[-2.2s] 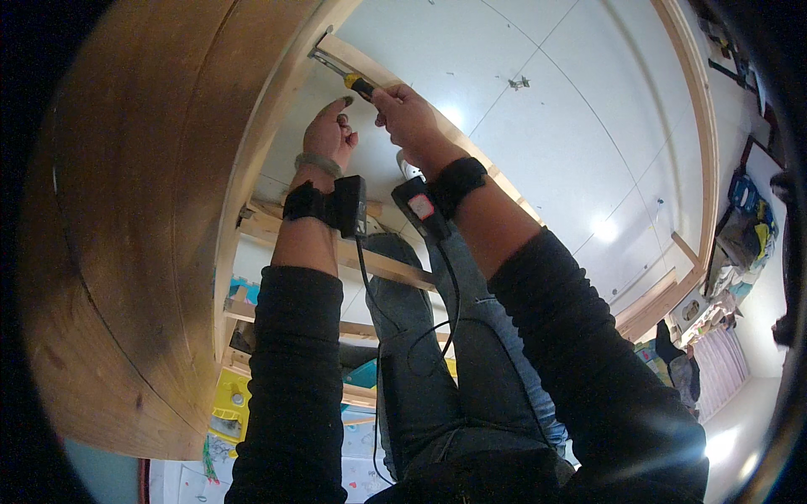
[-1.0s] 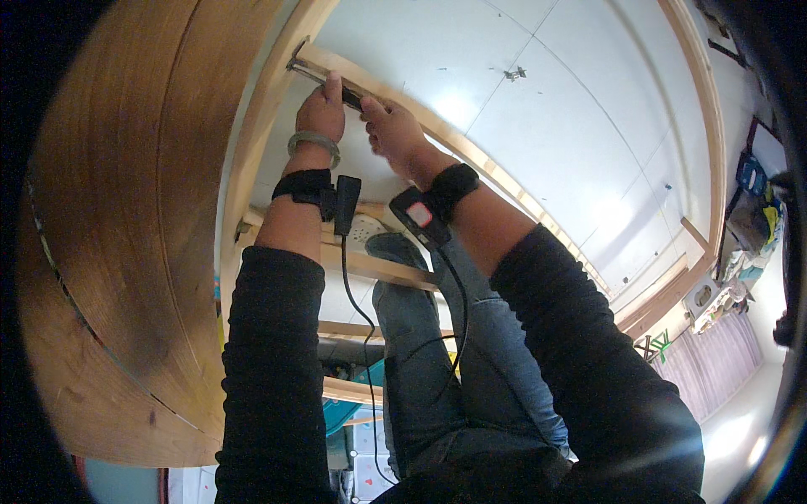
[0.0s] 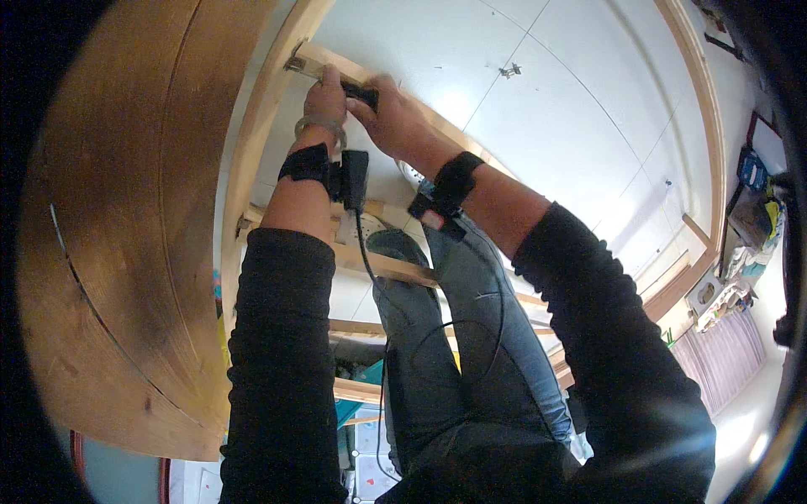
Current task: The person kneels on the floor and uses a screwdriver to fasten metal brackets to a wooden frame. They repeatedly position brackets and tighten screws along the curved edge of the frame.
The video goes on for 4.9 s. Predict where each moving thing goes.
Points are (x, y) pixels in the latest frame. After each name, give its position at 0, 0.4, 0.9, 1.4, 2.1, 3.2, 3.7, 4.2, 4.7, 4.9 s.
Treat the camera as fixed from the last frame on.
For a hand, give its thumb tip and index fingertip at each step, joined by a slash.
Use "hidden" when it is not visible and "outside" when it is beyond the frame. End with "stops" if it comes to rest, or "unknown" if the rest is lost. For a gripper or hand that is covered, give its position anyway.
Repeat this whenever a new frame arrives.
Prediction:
yellow and black screwdriver: (344, 88) (332, 104) (345, 93) (347, 88) (337, 93) (347, 77) (339, 105) (349, 89) (341, 93) (343, 97)
left hand: (326, 65)/(336, 93) (329, 83)/(330, 98) (338, 68)/(342, 95) (338, 67)/(335, 98) (326, 77)/(332, 93) (345, 67)/(336, 95) (339, 81)/(320, 109) (343, 74)/(350, 95) (345, 83)/(339, 101) (341, 81)/(347, 95)
right hand: (353, 95)/(362, 92) (341, 119)/(335, 130) (368, 81)/(350, 105) (368, 92)/(363, 101) (374, 94)/(351, 109) (372, 89)/(360, 74) (357, 103)/(340, 123) (366, 94)/(376, 94) (347, 118)/(352, 101) (353, 106)/(363, 95)

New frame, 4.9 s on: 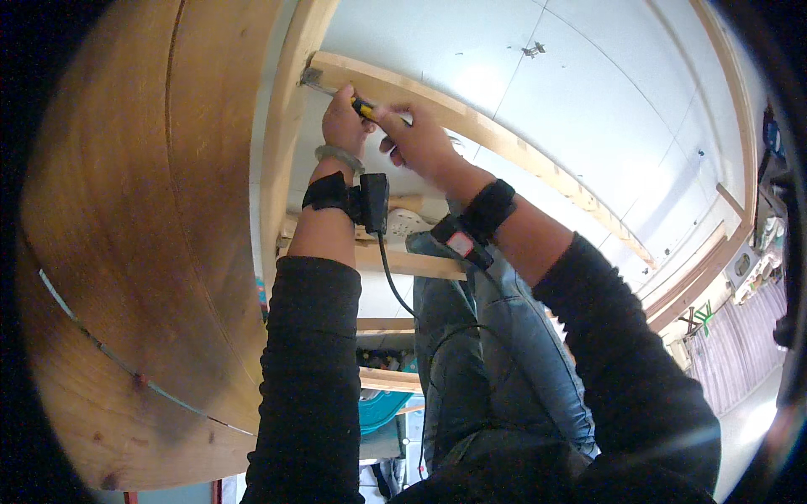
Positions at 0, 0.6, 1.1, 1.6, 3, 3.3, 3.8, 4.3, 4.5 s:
yellow and black screwdriver: (358, 106) (351, 114) (355, 82) (356, 87) (355, 96) stops
left hand: (353, 88)/(362, 101) (338, 91)/(351, 102) (372, 90)/(371, 88) (354, 86)/(358, 97) (339, 104)/(343, 104) (335, 97)/(342, 100) (332, 86)/(342, 94) (339, 89)/(338, 99) (337, 86)/(337, 99)
right hand: (370, 118)/(379, 102) (372, 124)/(376, 138) (375, 96)/(389, 81) (376, 94)/(378, 90) (367, 109)/(381, 100) (368, 104)/(379, 95) (370, 109)/(375, 92) (374, 114)/(381, 99) (373, 114)/(382, 97)

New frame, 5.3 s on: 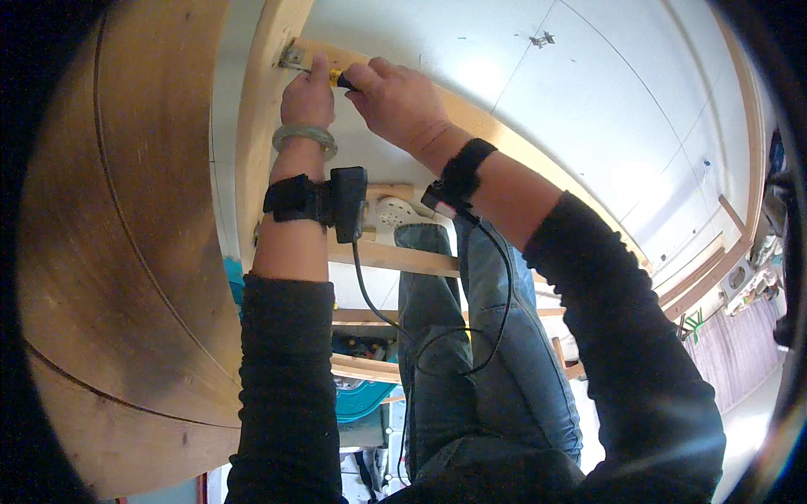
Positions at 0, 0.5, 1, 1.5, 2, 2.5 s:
yellow and black screwdriver: (338, 78) (340, 66) (335, 97) (345, 138) (320, 128) (349, 116)
wooden slat with metal bracket: (488, 131) (488, 131) (488, 131) (488, 131) (526, 147) (536, 154)
left hand: (320, 58)/(324, 78) (312, 52)/(334, 77) (314, 68)/(327, 80) (342, 111)/(344, 119) (340, 93)/(333, 88) (377, 103)/(368, 96)
right hand: (352, 88)/(356, 75) (371, 78)/(380, 71) (345, 110)/(347, 82) (378, 73)/(407, 61) (445, 108)/(471, 120) (457, 122)/(481, 130)

